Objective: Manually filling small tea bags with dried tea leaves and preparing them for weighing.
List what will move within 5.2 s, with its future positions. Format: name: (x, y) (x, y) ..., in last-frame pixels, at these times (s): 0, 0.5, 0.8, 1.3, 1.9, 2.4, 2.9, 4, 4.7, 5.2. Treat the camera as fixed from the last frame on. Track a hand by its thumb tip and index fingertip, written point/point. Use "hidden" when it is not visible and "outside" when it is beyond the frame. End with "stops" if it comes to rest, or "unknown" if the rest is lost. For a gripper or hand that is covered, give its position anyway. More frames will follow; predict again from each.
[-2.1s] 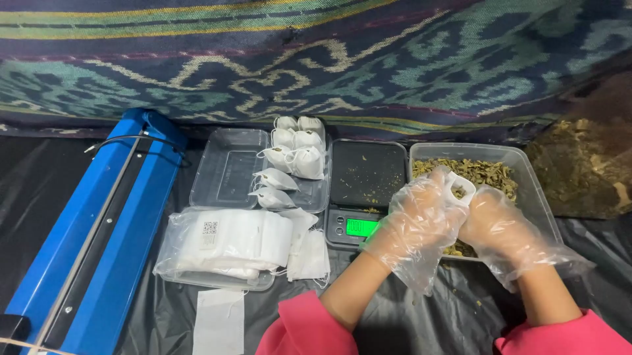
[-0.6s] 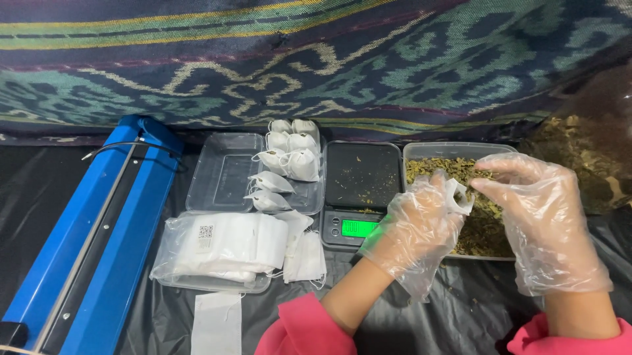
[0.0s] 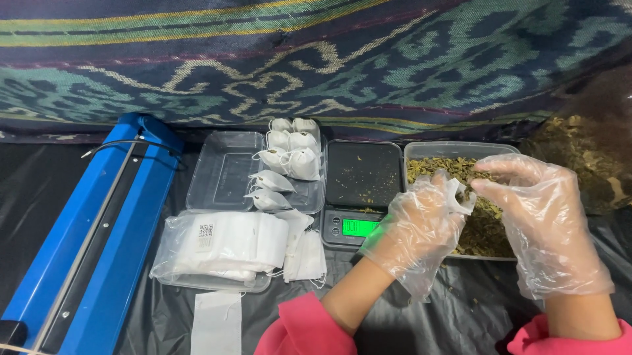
left hand: (464, 208)/(442, 188) (456, 214)/(442, 189) (459, 213)/(440, 185) (457, 214)/(443, 180) (458, 212)/(445, 189) (454, 212)/(443, 187) (454, 212)/(443, 182) (454, 211)/(442, 181) (451, 209)/(447, 194) (441, 200)/(441, 193)
right hand: (474, 184)/(477, 171) (475, 185)/(475, 176) (477, 180)/(474, 177) (499, 185)/(470, 173) (448, 202)/(458, 217) (482, 188)/(484, 176) (473, 196)/(472, 184) (475, 185)/(468, 181) (499, 183)/(470, 181) (458, 206)/(461, 198)

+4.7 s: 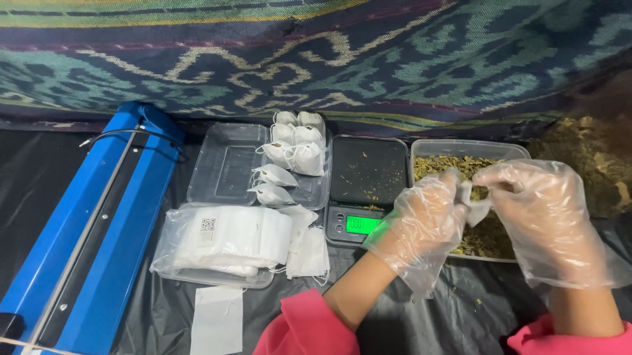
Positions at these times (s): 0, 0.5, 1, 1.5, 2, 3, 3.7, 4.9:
white drawstring tea bag: (474, 203) (467, 200) (475, 196) (474, 194) (469, 186) (473, 187) (466, 178) (470, 194)
left hand: (458, 209)/(454, 193) (447, 199)/(448, 192) (444, 197)/(446, 178) (462, 197)/(451, 176) (474, 212)/(451, 163) (461, 209)/(446, 181) (475, 204)/(445, 162) (477, 211)/(454, 175)
right hand: (509, 183)/(479, 180) (467, 206)/(470, 198) (491, 185)/(499, 188) (490, 182)/(501, 182) (469, 186)/(471, 188) (492, 207)/(493, 176) (467, 224)/(487, 235) (499, 188)/(506, 176)

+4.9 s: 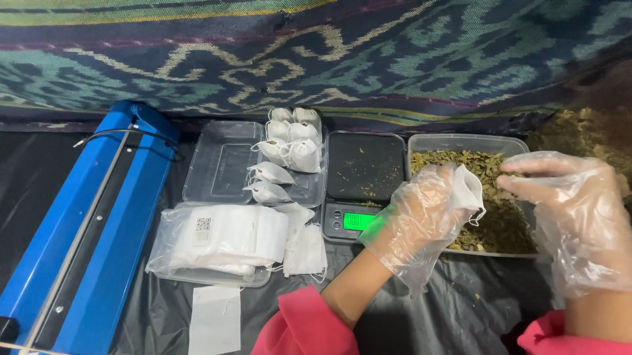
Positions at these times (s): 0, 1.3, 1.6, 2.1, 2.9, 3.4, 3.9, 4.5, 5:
white drawstring tea bag: (467, 190) (465, 195) (464, 196) (462, 192) (464, 194) (466, 192) (466, 193) (468, 194) (484, 196)
left hand: (474, 207)/(451, 171) (470, 202)/(448, 179) (466, 210)/(466, 162) (460, 204)/(453, 155) (470, 209)/(454, 162) (468, 208)/(460, 187) (471, 211)/(457, 172) (475, 210)/(454, 172) (477, 193)/(473, 180)
right hand: (496, 184)/(503, 171) (491, 188)/(474, 177) (463, 219)/(470, 227) (463, 219)/(467, 223) (476, 182)/(478, 172) (495, 184)/(477, 176) (507, 193)/(477, 177) (471, 184)/(473, 176) (488, 185)/(492, 186)

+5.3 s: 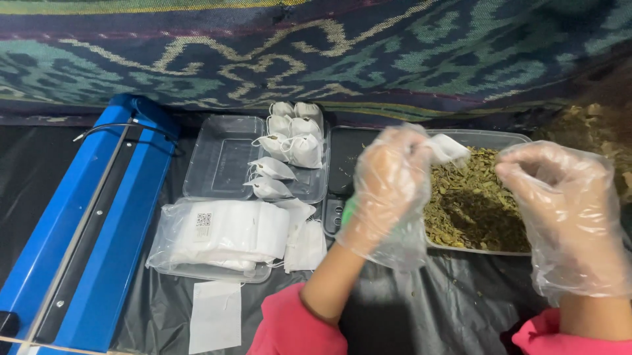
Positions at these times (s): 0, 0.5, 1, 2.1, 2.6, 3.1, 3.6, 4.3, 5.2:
white drawstring tea bag: (446, 149) (386, 158) (379, 159) (391, 160) (459, 190) (472, 220) (471, 222) (469, 182) (454, 184)
left hand: (421, 146)/(426, 154) (369, 164)/(372, 164) (340, 163)/(356, 145) (378, 156)/(373, 130) (452, 159)/(450, 170) (446, 205)/(458, 184) (443, 197)/(449, 192) (455, 188)/(448, 201) (435, 191)/(436, 157)
right hand: (499, 169)/(503, 165) (452, 212)/(450, 197) (449, 202)/(452, 201) (444, 204)/(445, 211) (455, 229)/(468, 227) (477, 198)/(474, 185) (474, 198)/(470, 183) (482, 177)/(490, 159) (465, 177)/(466, 166)

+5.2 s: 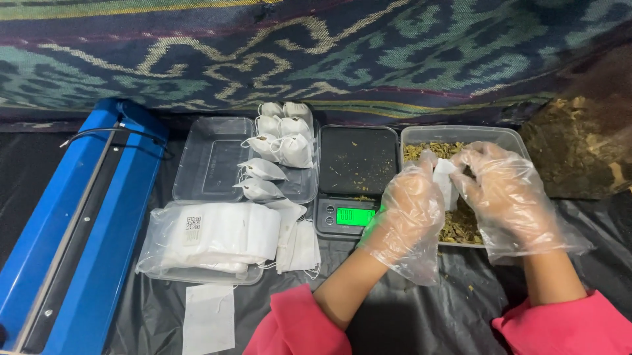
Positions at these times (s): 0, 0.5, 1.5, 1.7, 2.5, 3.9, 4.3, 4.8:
white drawstring tea bag: (445, 181) (455, 177) (459, 185) (459, 186) (455, 186) stops
left hand: (426, 190)/(426, 155) (435, 191)/(435, 171) (429, 194)/(433, 192) (432, 193)/(435, 190) (432, 193)/(437, 188) (430, 195)/(433, 164) (433, 192)/(437, 180) (432, 192)/(437, 190)
right hand: (456, 175)/(457, 163) (476, 170)/(477, 155) (488, 183)/(492, 173) (476, 171)/(483, 163) (470, 173)/(471, 164) (474, 200)/(470, 191) (472, 174)/(474, 162) (493, 171)/(472, 165)

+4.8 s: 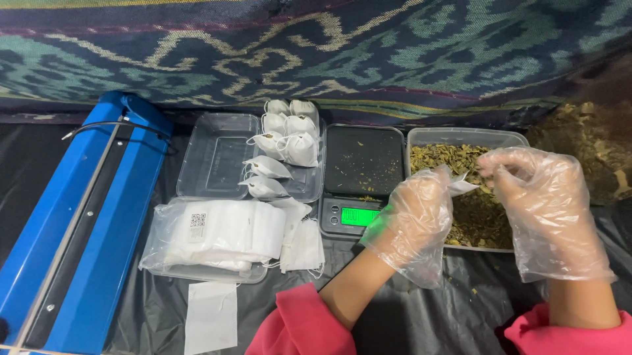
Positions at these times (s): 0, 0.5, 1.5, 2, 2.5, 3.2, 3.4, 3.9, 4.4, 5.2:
white drawstring tea bag: (461, 184) (457, 183) (459, 186) (459, 180) (391, 137) (371, 157) stops
left hand: (439, 192)/(443, 190) (437, 189)/(439, 187) (438, 189)/(441, 188) (465, 178)/(465, 166) (387, 138)/(388, 149) (366, 163)/(368, 154) (361, 166)/(363, 154) (359, 186)/(360, 170) (345, 184)/(357, 174) (343, 176)/(349, 165)
right hand: (502, 172)/(481, 165) (478, 199)/(466, 183) (473, 194)/(474, 195) (479, 175)/(473, 184) (456, 179)/(455, 173) (440, 191)/(440, 182) (441, 191)/(440, 185) (451, 184)/(450, 184) (450, 214)/(448, 208) (442, 227)/(442, 201)

